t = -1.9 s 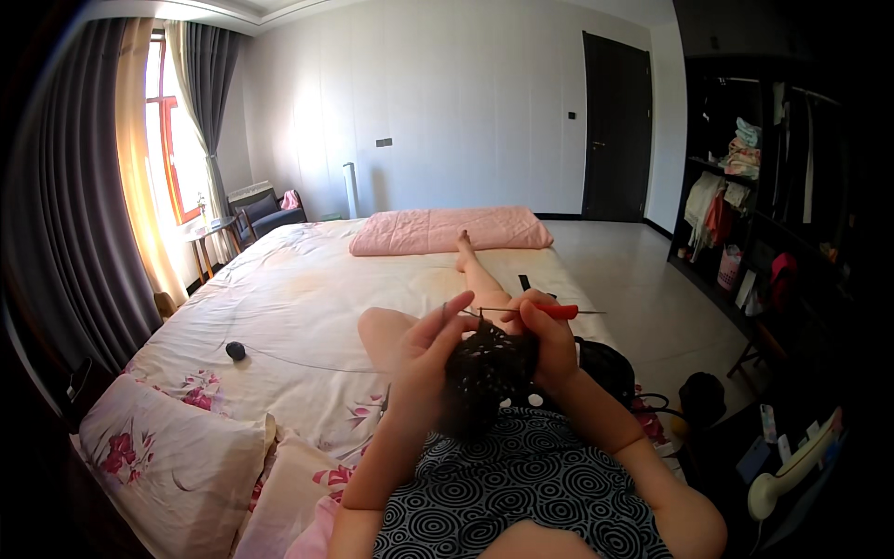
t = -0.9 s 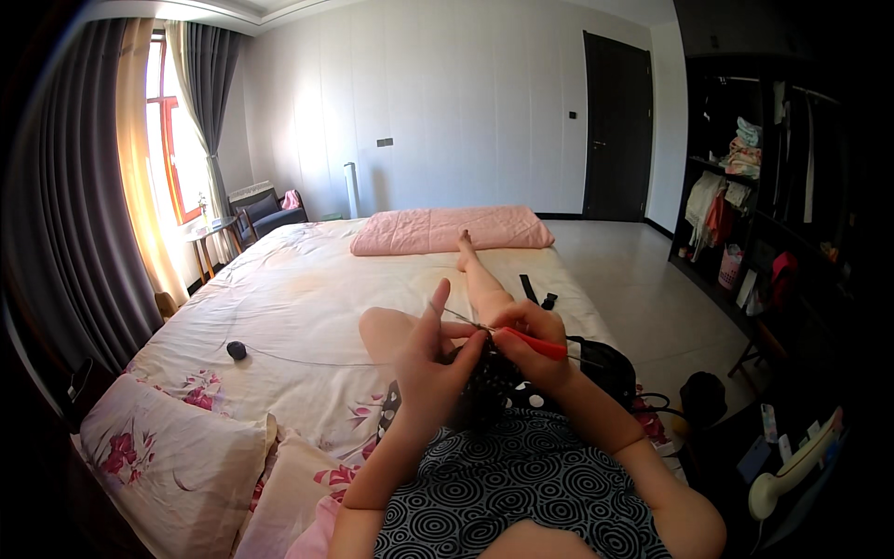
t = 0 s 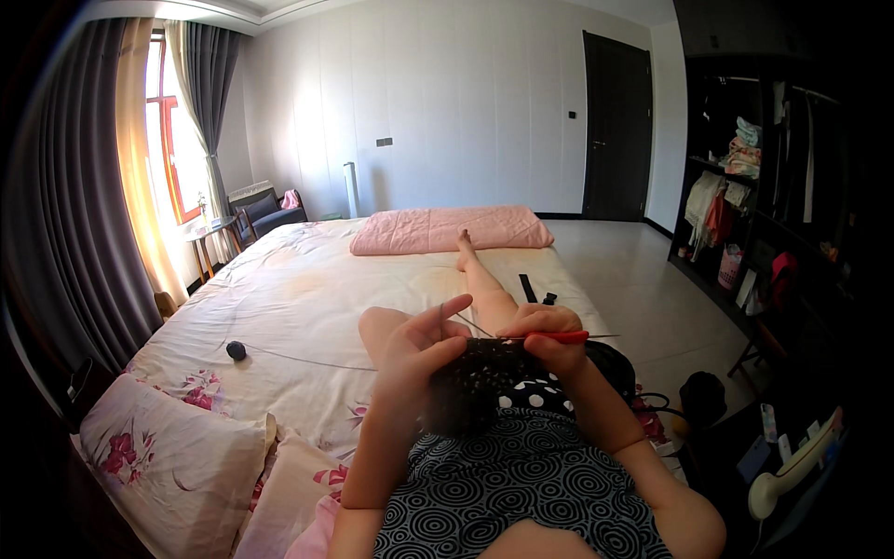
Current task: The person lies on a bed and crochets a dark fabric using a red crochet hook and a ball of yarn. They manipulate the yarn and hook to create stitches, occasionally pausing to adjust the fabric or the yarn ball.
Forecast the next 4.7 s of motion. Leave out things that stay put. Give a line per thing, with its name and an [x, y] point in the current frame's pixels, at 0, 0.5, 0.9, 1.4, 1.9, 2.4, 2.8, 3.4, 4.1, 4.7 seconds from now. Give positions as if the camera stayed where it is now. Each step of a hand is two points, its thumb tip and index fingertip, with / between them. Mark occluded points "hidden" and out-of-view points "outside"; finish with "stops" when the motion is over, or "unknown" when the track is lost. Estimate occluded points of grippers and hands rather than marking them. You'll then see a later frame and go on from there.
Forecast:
red crochet hook: [555, 337] [557, 341] [533, 352] [531, 365] [555, 329] [552, 329] [522, 355] [559, 351] [551, 327] [525, 368]
dark crocheted fabric: [471, 382] [473, 380] [484, 374] [471, 380] [489, 371] [491, 375] [495, 383] [478, 383] [487, 383] [479, 395]
left hand: [462, 344]/[468, 301] [463, 343]/[457, 296] [465, 341]/[441, 290] [466, 337]/[456, 287] [475, 335]/[462, 291] [488, 341]/[465, 291] [481, 340]/[455, 291] [479, 346]/[462, 291] [484, 336]/[460, 287] [488, 345]/[465, 291]
right hand: [523, 339]/[505, 334] [523, 345]/[503, 334] [506, 345]/[501, 327] [501, 353]/[502, 331] [523, 324]/[513, 325] [510, 323]/[513, 326] [491, 340]/[502, 326] [517, 358]/[525, 337] [518, 320]/[518, 330] [493, 360]/[506, 339]

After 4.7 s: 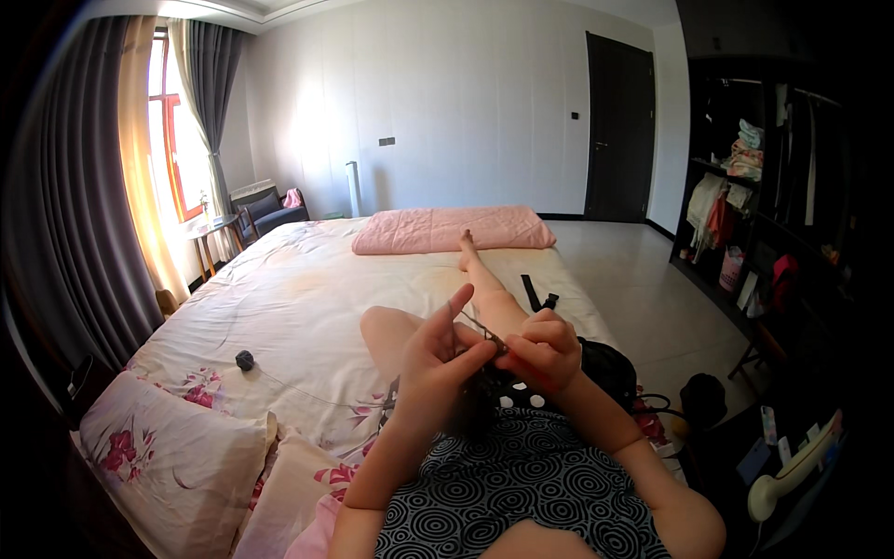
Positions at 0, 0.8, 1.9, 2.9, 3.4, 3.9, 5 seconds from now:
red crochet hook: [525, 369] [557, 335] [561, 333] [539, 349] [557, 334] [558, 339] [533, 301]
dark crocheted fabric: [479, 395] [485, 385] [475, 389] [481, 396] [477, 378] [471, 382] [486, 375]
left hand: [489, 346]/[466, 291] [485, 340]/[470, 296] [470, 341]/[466, 293] [494, 351]/[449, 280] [469, 344]/[463, 295] [462, 339]/[462, 293] [488, 343]/[472, 286]
right hand: [494, 360]/[507, 340] [522, 333]/[523, 336] [533, 339]/[527, 335] [508, 338]/[500, 325] [534, 328]/[513, 319] [527, 345]/[509, 337] [503, 294]/[503, 268]

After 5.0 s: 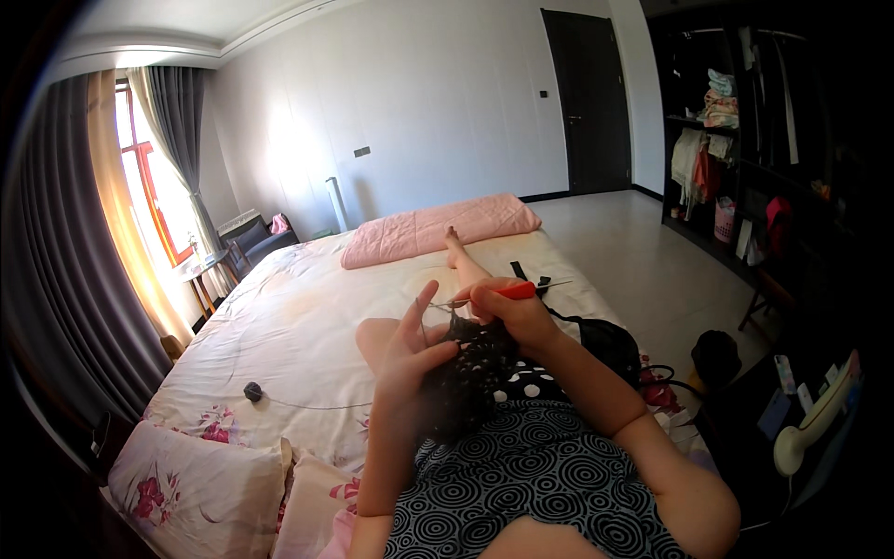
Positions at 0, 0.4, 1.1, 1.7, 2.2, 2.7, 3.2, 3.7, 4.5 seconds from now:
red crochet hook: [508, 292] [504, 290] [502, 292] [502, 289] [502, 289] [514, 292] [522, 297] [503, 318] [538, 324]
left hand: [461, 344]/[442, 288] [460, 340]/[438, 290] [465, 341]/[434, 287] [462, 339]/[422, 286] [458, 335]/[417, 285] [442, 337]/[411, 287] [440, 339]/[409, 286] [447, 344]/[405, 286] [436, 345]/[436, 298]
right hand: [473, 291]/[476, 263] [470, 288]/[468, 268] [469, 286]/[450, 295] [466, 289]/[452, 279] [471, 287]/[452, 292] [483, 289]/[466, 296] [486, 300]/[475, 304] [474, 308]/[467, 302] [503, 335]/[485, 337]

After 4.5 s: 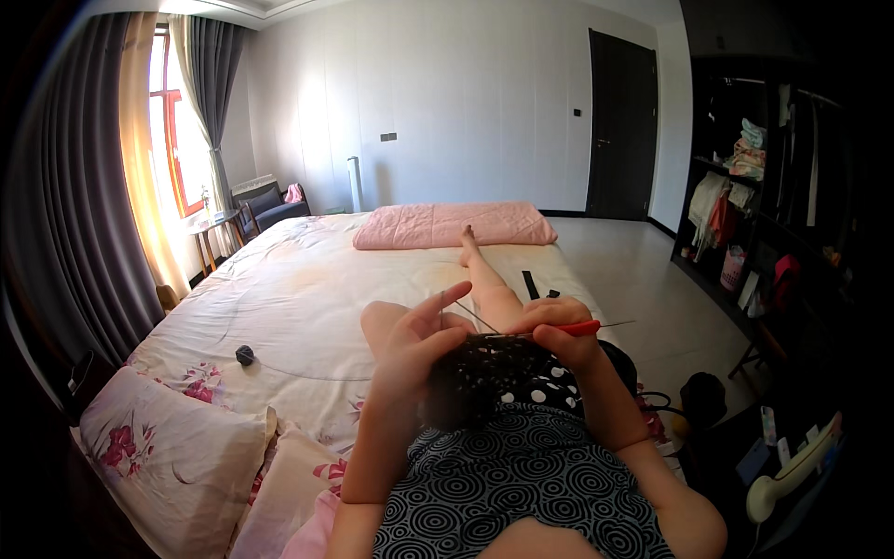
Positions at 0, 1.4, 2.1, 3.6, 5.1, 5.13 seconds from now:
red crochet hook: [567, 330] [527, 358] [565, 335] [569, 339] [570, 335] [574, 331]
dark crocheted fabric: [474, 377] [482, 373] [491, 371] [490, 380] stops
left hand: [464, 334]/[468, 289] [480, 334]/[452, 278] [478, 335]/[473, 288] [481, 345]/[469, 286] [479, 343]/[476, 292] [479, 342]/[476, 293]
right hand: [534, 334]/[512, 334] [500, 341]/[504, 320] [527, 325]/[511, 326] [524, 352]/[532, 330] [532, 351]/[534, 330] [536, 346]/[537, 330]

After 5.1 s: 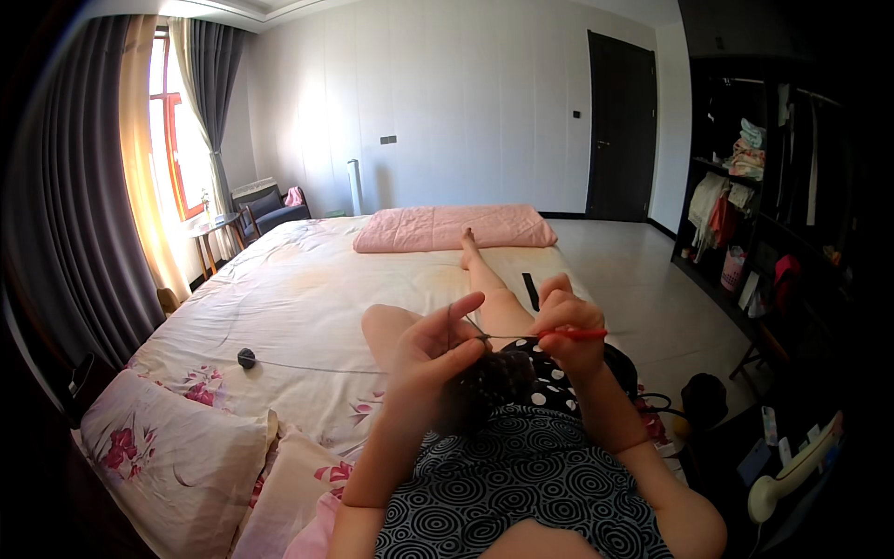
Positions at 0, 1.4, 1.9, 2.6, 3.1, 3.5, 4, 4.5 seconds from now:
red crochet hook: [573, 334] [444, 268] [455, 270] [489, 286] [515, 307] [526, 309] [497, 343] [541, 334]
dark crocheted fabric: [485, 386] [467, 357] [470, 359] [471, 364] [473, 367] [475, 368] [474, 375] [471, 375]
left hand: [479, 346]/[475, 297] [419, 294]/[437, 296] [429, 294]/[445, 295] [453, 302]/[457, 299] [466, 314]/[469, 295] [470, 319]/[459, 283] [469, 322]/[440, 281] [458, 326]/[456, 285]
right hand: [536, 349]/[536, 333] [493, 296]/[482, 296] [480, 304]/[475, 303] [475, 307]/[465, 277] [497, 306]/[484, 316] [503, 304]/[491, 317] [488, 327]/[487, 315] [516, 334]/[510, 323]

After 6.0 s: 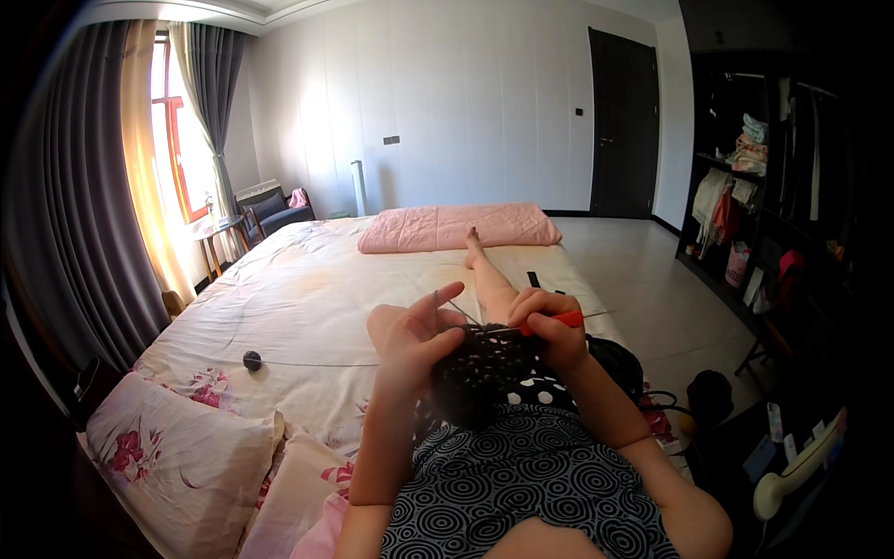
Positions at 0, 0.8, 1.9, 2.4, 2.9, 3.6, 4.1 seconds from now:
red crochet hook: [555, 321] [538, 344] [519, 348] [564, 338] [552, 332] [558, 347] [544, 339]
dark crocheted fabric: [478, 372] [475, 370] [482, 380] [482, 386] [490, 380] [478, 388] [496, 379]
left hand: [460, 335]/[458, 288] [463, 328]/[456, 282] [486, 337]/[468, 289] [474, 341]/[469, 295] [486, 342]/[475, 306] [474, 343]/[472, 291] [491, 341]/[452, 280]
right hand: [530, 321]/[513, 325] [509, 335]/[510, 321] [496, 344]/[506, 330] [537, 340]/[536, 331] [522, 327]/[523, 335] [530, 352]/[530, 339] [517, 327]/[513, 327]

